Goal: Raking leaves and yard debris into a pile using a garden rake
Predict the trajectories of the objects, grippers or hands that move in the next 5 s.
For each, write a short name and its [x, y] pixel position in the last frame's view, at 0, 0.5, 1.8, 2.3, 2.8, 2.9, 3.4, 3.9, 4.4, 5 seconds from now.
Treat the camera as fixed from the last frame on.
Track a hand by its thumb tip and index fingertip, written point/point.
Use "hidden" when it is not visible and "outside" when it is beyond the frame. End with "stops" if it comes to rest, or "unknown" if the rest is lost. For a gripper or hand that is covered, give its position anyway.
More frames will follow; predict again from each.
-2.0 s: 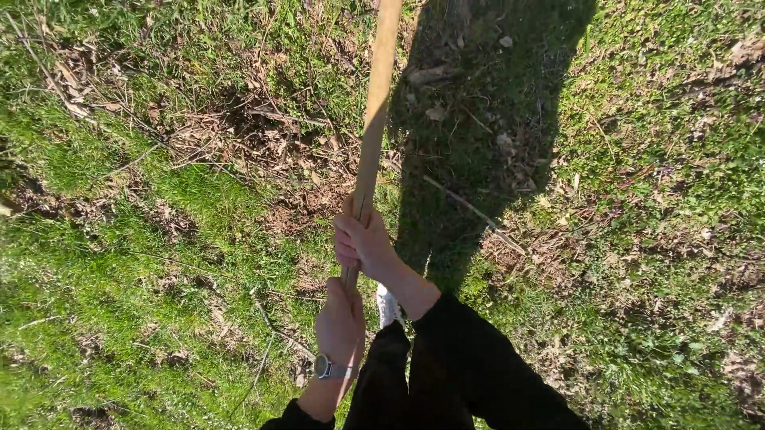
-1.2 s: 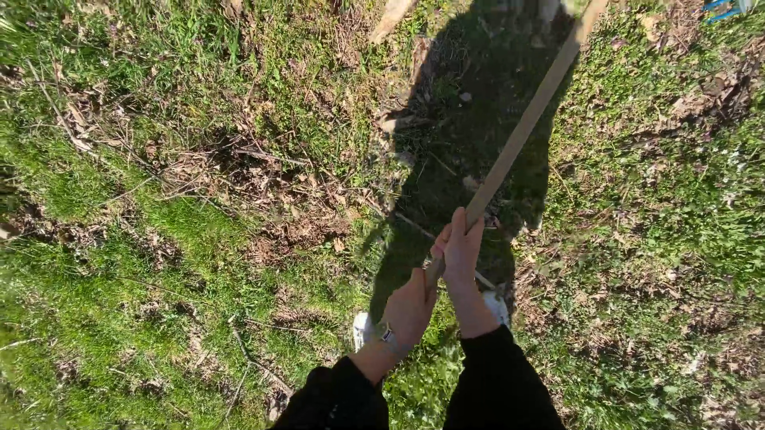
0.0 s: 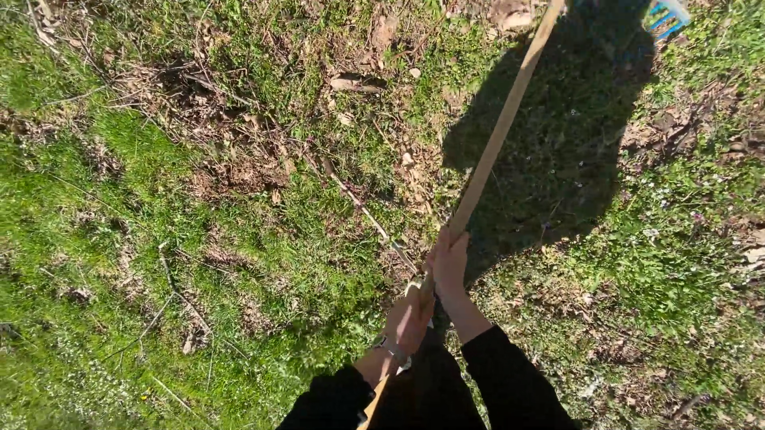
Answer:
wooden-handled rake with blue tines: [502, 125] [556, 84] [519, 66] [486, 110] [448, 171] [470, 154] [470, 126] [444, 171] [402, 242] [451, 171]
long flat piece of brown bark: hidden hidden hidden hidden hidden hidden [570, 83] [608, 179] stops
left hand: [431, 302]/[422, 303] [498, 199]/[486, 205] [464, 209]/[451, 207] [422, 253]/[414, 254] [390, 374]/[383, 367] [399, 354]/[392, 351] [432, 249]/[423, 242] [392, 340]/[384, 339] outside [408, 318]/[401, 319]
right hand: [445, 228]/[458, 225] [524, 119]/[530, 125] [478, 136]/[499, 145] [442, 185]/[458, 187] [395, 305]/[401, 308] [405, 290]/[410, 292] [444, 178]/[461, 177] [392, 276]/[410, 279] [345, 382]/[354, 386] [401, 265]/[419, 264]

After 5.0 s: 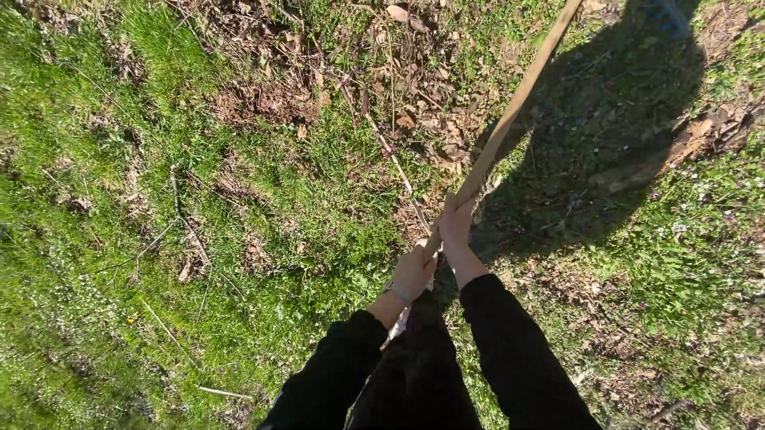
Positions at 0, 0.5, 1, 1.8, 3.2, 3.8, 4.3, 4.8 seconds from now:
wooden-handled rake with blue tines: [512, 110] [442, 202] [549, 96] [425, 230] [524, 155] [737, 17] outside outside
left hand: [432, 263]/[424, 263] [362, 387]/[353, 382] [473, 231]/[462, 230] [357, 414]/[344, 393] [408, 343]/[397, 334] [626, 152]/[607, 149] [756, 4]/outside [704, 104]/[689, 103]
right hand: [441, 200]/[457, 205] [376, 318]/[379, 326] [495, 169]/[507, 165] [363, 344]/[369, 343] [440, 282]/[427, 288] [665, 72]/[669, 89] outside outside/[764, 1]

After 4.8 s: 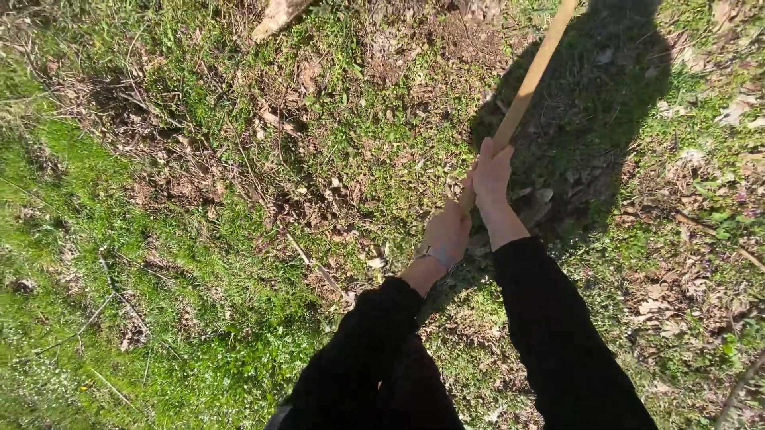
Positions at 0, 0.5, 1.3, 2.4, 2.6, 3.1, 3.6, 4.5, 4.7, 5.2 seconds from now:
wooden-handled rake with blue tines: [528, 86] [536, 51] [513, 104] [483, 140] [500, 126] [446, 163] [459, 175] [475, 163] [471, 183] [492, 154]
left hand: [466, 218]/[456, 218] [490, 154]/[482, 156] [459, 218]/[449, 216] [409, 298]/[401, 291] [442, 245]/[433, 239] [396, 287]/[390, 290] [400, 336]/[390, 334] [418, 344]/[404, 330] [421, 364]/[414, 367] [467, 241]/[457, 240]
right hand: [486, 139]/[493, 140] [526, 77]/[514, 77] [478, 151]/[479, 144] [426, 229]/[436, 227] [460, 171]/[475, 174] [409, 226]/[420, 225] [408, 275]/[411, 274] [436, 278]/[427, 289] [435, 296]/[427, 309] [474, 174]/[471, 181]

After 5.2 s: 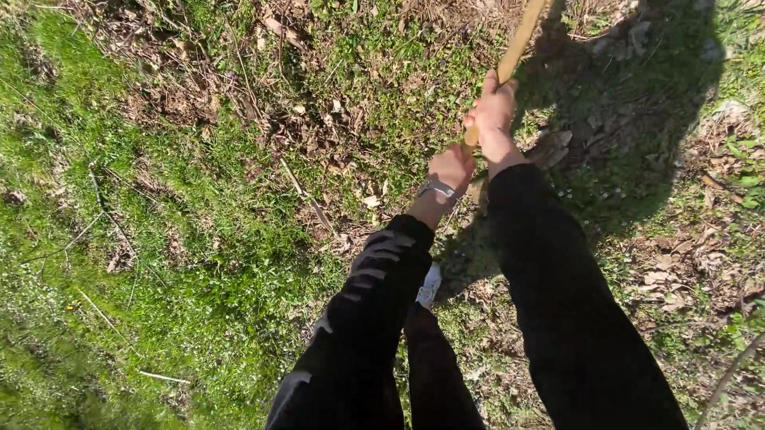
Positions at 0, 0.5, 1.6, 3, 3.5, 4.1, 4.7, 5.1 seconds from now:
wooden-handled rake with blue tines: [516, 50] [459, 103] [429, 132] [394, 166] [439, 123] [385, 208] [413, 150] [418, 150]
left hand: [475, 160]/[463, 161] [384, 277]/[377, 275] [365, 305]/[357, 300] [346, 341]/[339, 340] [386, 259]/[378, 252] [322, 379]/[314, 375] [353, 314]/[344, 311] [363, 299]/[357, 298]
right hand: [493, 71]/[488, 83] [410, 205]/[408, 213] [387, 236]/[379, 240] [373, 275]/[357, 279] [397, 187]/[399, 196] [326, 313]/[327, 312] [364, 248]/[363, 255] [379, 233]/[373, 242]

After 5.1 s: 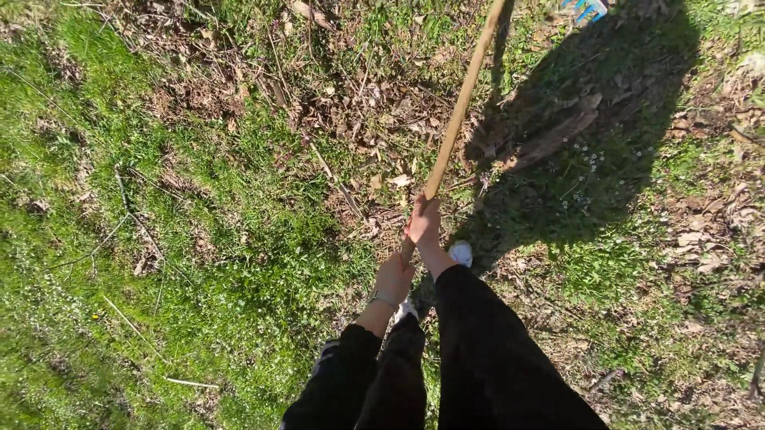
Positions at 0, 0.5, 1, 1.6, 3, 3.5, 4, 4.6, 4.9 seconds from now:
wooden-handled rake with blue tines: [460, 110] [407, 190] [475, 108] [416, 195] [756, 35] outside outside [729, 62] outside
left hand: [410, 265]/[404, 265] [352, 379]/[346, 366] [409, 270]/[400, 272] [361, 381]/[353, 371] [679, 147]/[661, 138] [666, 201]/[642, 183] outside [619, 215]/[599, 208] [697, 159]/[679, 154]
right hand: [422, 198]/[415, 209] [355, 306]/[359, 313] [418, 204]/[425, 207] [375, 291]/[384, 290] [706, 70]/[728, 68] [707, 129]/[729, 131] outside [663, 143]/[674, 147] [760, 73]/outside

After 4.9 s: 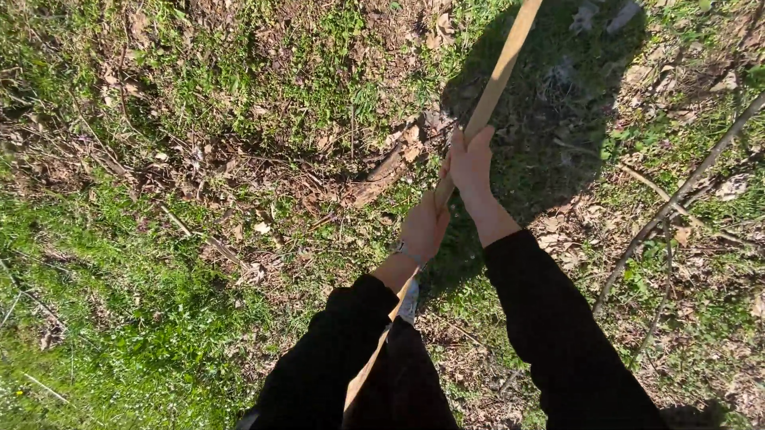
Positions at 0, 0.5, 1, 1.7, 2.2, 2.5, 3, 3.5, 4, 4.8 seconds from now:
wooden-handled rake with blue tines: [497, 81] [476, 105] [436, 144] [450, 114] [394, 181] [431, 141] [446, 137] [436, 160] [463, 102] [424, 154]
left hand: [445, 209]/[435, 204] [420, 247]/[411, 241] [379, 333]/[369, 332] [407, 252]/[398, 248] [355, 367]/[344, 356] [385, 303]/[380, 301] [406, 275]/[397, 272] [384, 324]/[375, 321] [436, 198]/[424, 204] [379, 330]/[365, 329]
right hand: [459, 134]/[490, 130] [433, 182]/[448, 175] [380, 267]/[387, 271] [408, 189]/[439, 175] [357, 301]/[370, 292] [385, 239]/[410, 227] [408, 217]/[431, 205] [388, 272]/[411, 259] [441, 127]/[447, 133] [382, 267]/[407, 264]

